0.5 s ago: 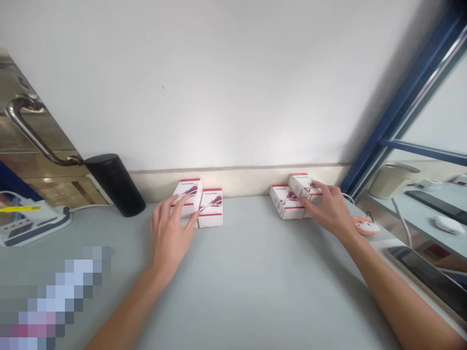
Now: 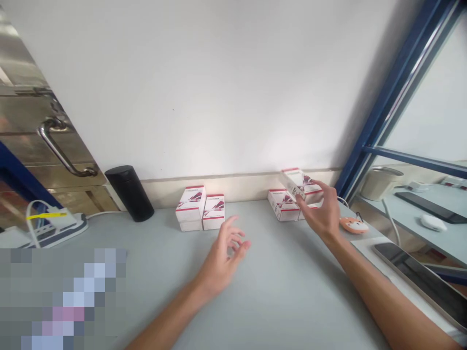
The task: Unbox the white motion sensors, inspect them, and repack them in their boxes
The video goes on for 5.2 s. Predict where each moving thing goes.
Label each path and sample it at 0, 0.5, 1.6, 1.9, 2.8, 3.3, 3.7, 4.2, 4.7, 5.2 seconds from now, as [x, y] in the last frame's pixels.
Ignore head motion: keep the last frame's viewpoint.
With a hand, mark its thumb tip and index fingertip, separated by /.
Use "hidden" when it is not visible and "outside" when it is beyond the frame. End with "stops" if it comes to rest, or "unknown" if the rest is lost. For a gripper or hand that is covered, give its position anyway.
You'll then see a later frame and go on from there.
red and white cardboard box: [301, 186] [241, 234] [253, 253] [250, 252] [246, 242] [253, 230] [254, 229] [244, 221] stops
white motion sensor: hidden hidden hidden [250, 250] [261, 239] [272, 207] [284, 201] [262, 230] [252, 244] [249, 242]
clear plastic bag: hidden hidden hidden [250, 252] [260, 240] [269, 205] [283, 199] [279, 207] [262, 193] [244, 207]
left hand: [244, 241]/[238, 219] [254, 251]/[237, 225] [245, 253]/[256, 247] [246, 254]/[242, 252] [237, 251]/[251, 237] [252, 239]/[249, 212] [250, 231]/[252, 211] [251, 227]/[261, 221] [240, 227]/[259, 222] [238, 233]/[249, 226]
right hand: [298, 198]/[308, 184] [260, 244]/[254, 215] [266, 247]/[257, 239] [267, 247]/[268, 250] [268, 230]/[263, 232] [286, 200]/[286, 206] [304, 188]/[302, 192] [301, 189]/[299, 194] [279, 184]/[286, 187] [270, 202]/[265, 211]

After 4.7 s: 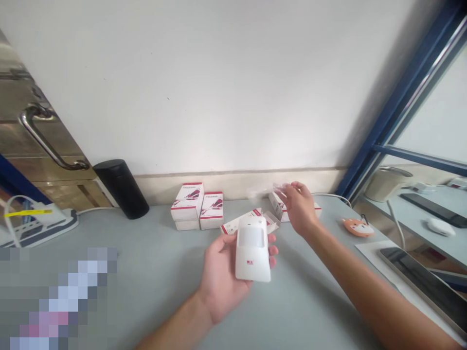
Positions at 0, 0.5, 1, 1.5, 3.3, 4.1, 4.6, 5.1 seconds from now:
white motion sensor: [252, 249] [250, 247] [253, 241] [264, 257] [266, 262] [262, 261] [265, 262] [267, 265]
clear plastic bag: [263, 193] [245, 207] stops
left hand: [240, 231]/[261, 225] [238, 237]/[249, 228] [243, 229]/[255, 218] [254, 243]/[271, 237] [258, 247]/[269, 234] [253, 248]/[275, 255] [256, 247]/[277, 253] [255, 250]/[280, 256]
right hand: [283, 184]/[290, 187] [273, 204]/[267, 212] [263, 208]/[260, 226] [310, 179]/[304, 184] [317, 185]/[318, 187] [312, 186]/[315, 179] [316, 186]/[318, 183] [319, 184]/[322, 180]

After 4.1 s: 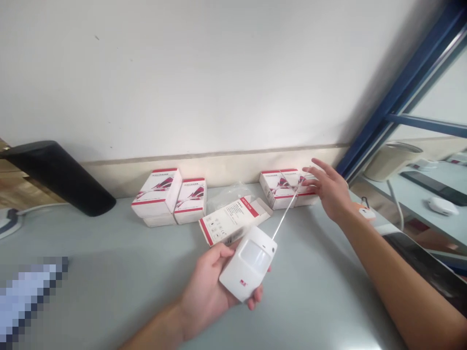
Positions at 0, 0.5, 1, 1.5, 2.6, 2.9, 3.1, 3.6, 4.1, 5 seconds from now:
white motion sensor: [248, 264] [251, 268] [252, 272] [251, 270] [190, 218] [167, 210] [180, 216] [217, 233] [212, 231] [216, 232]
clear plastic bag: [230, 195] [230, 195] [230, 195] [230, 195] [230, 195] [214, 197] [221, 184] [231, 198] [245, 173] [248, 180]
left hand: [237, 250]/[264, 256] [240, 250]/[266, 255] [238, 254]/[270, 259] [239, 256]/[267, 258] [179, 209]/[202, 200] [155, 205]/[176, 189] [169, 208]/[190, 196] [208, 216]/[220, 203] [204, 213]/[223, 210] [205, 216]/[208, 194]
right hand: [310, 169]/[313, 160] [314, 168]/[317, 164] [318, 165]/[322, 160] [319, 166]/[323, 160] [248, 219]/[237, 207] [215, 204]/[220, 201] [225, 184]/[224, 188] [245, 202]/[240, 200] [242, 213]/[228, 209] [239, 213]/[228, 211]

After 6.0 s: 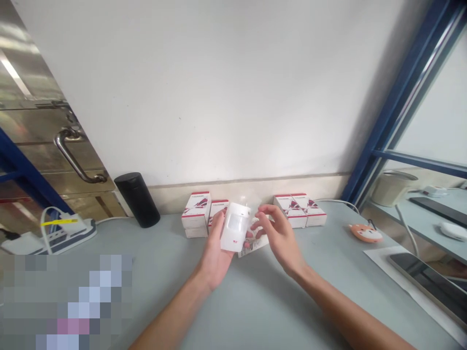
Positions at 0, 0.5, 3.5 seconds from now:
white motion sensor: [235, 227] [261, 246] [277, 244]
clear plastic bag: [242, 202] [267, 222] [280, 246]
left hand: [228, 214]/[235, 212] [261, 239]/[261, 234] [283, 269]/[268, 238]
right hand: [258, 216]/[256, 217] [270, 235]/[259, 234] outside

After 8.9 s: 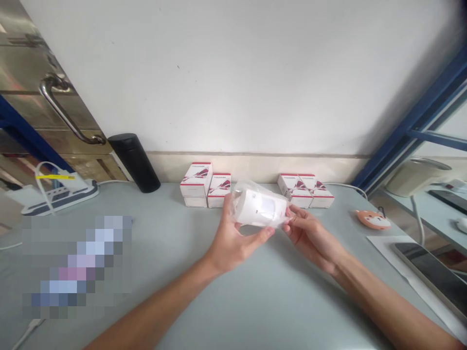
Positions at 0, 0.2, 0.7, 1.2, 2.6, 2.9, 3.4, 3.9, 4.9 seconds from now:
red and white cardboard box: [241, 210] [241, 210] [241, 210] [241, 210] [261, 225] [255, 224] [257, 215] [259, 221] [254, 220]
white motion sensor: [260, 209] [263, 210] [268, 218] [266, 209] [268, 203] [286, 193] [282, 193] [288, 193] [262, 191]
clear plastic bag: [258, 206] [263, 209] [268, 218] [267, 211] [267, 204] [286, 192] [282, 193] [288, 191] [263, 188]
left hand: [274, 228]/[249, 190] [267, 231]/[258, 187] [273, 225]/[262, 209] [266, 220]/[266, 196] [243, 205]/[247, 195] [258, 235]/[258, 209] [265, 225]/[256, 200] [267, 229]/[260, 202] [254, 215]/[239, 188]
right hand: [282, 219]/[281, 206] [285, 219]/[282, 202] [290, 205]/[290, 210] [284, 206]/[288, 216] [289, 204]/[270, 193] [292, 197]/[289, 182] [281, 207]/[282, 189] [279, 211]/[283, 193] [288, 219]/[279, 202]

